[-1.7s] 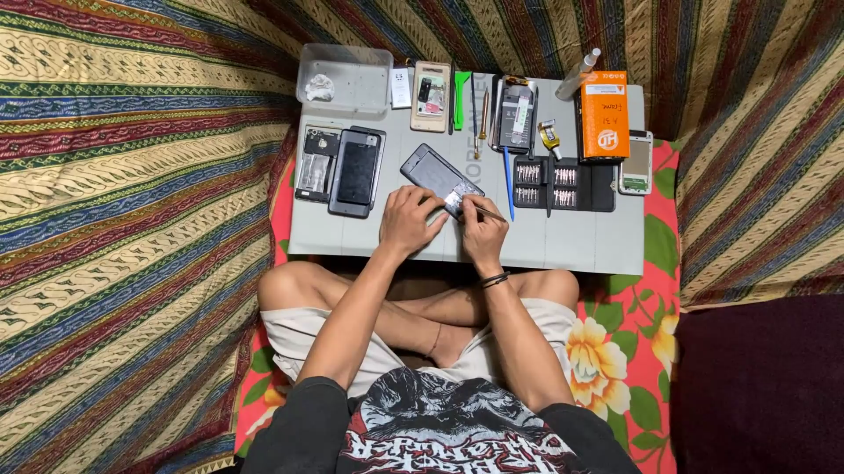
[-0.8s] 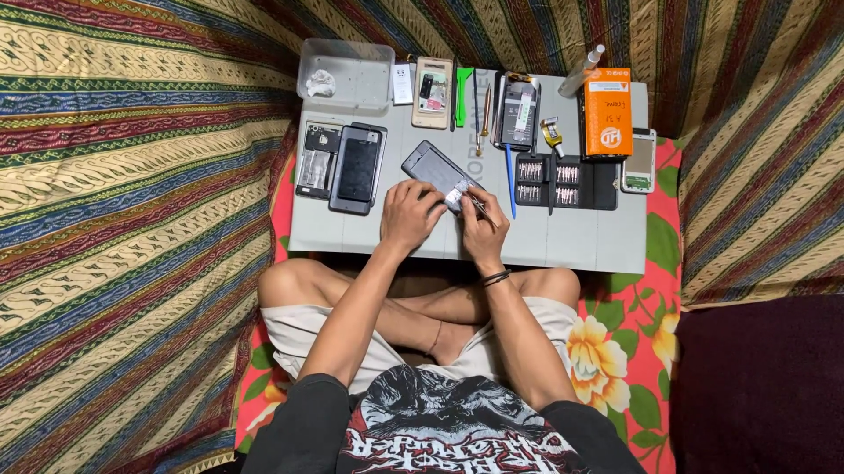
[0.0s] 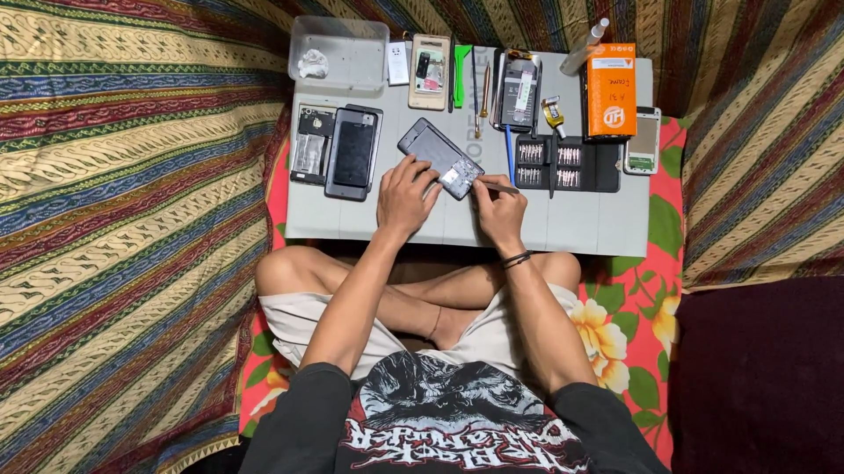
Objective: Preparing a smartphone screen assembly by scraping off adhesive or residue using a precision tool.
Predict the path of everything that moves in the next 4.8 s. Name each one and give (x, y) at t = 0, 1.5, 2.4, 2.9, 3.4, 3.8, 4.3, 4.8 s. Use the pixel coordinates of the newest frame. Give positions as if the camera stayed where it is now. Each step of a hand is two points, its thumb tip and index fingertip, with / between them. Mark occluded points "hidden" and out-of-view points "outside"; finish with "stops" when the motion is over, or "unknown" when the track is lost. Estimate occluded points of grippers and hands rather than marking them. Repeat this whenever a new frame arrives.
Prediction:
right hand: (474, 182)/(477, 179) (483, 176)/(483, 175) (491, 176)/(491, 176) stops

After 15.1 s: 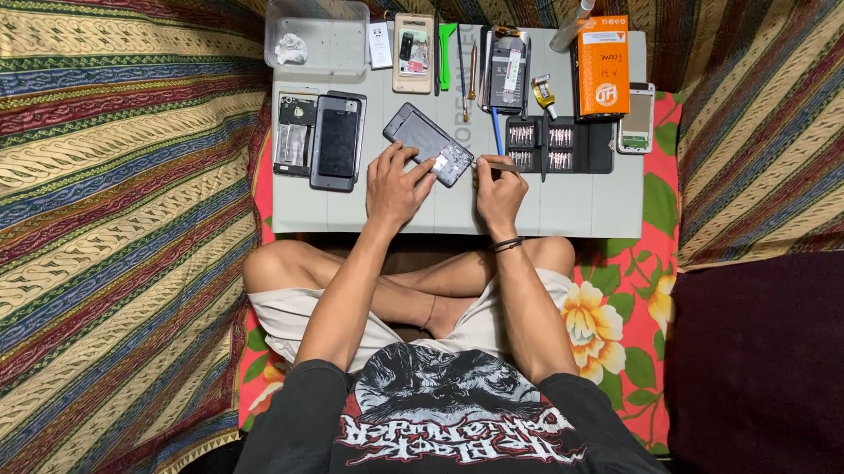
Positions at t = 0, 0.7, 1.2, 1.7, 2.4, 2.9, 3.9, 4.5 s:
dark gray smartphone with exposed internals: (427, 145) (428, 145) (425, 151) (425, 166) (428, 177) stops
left hand: (435, 174)/(433, 163) (435, 174)/(434, 164) (437, 178)/(432, 166) (442, 194)/(439, 154) (453, 193)/(438, 160) stops

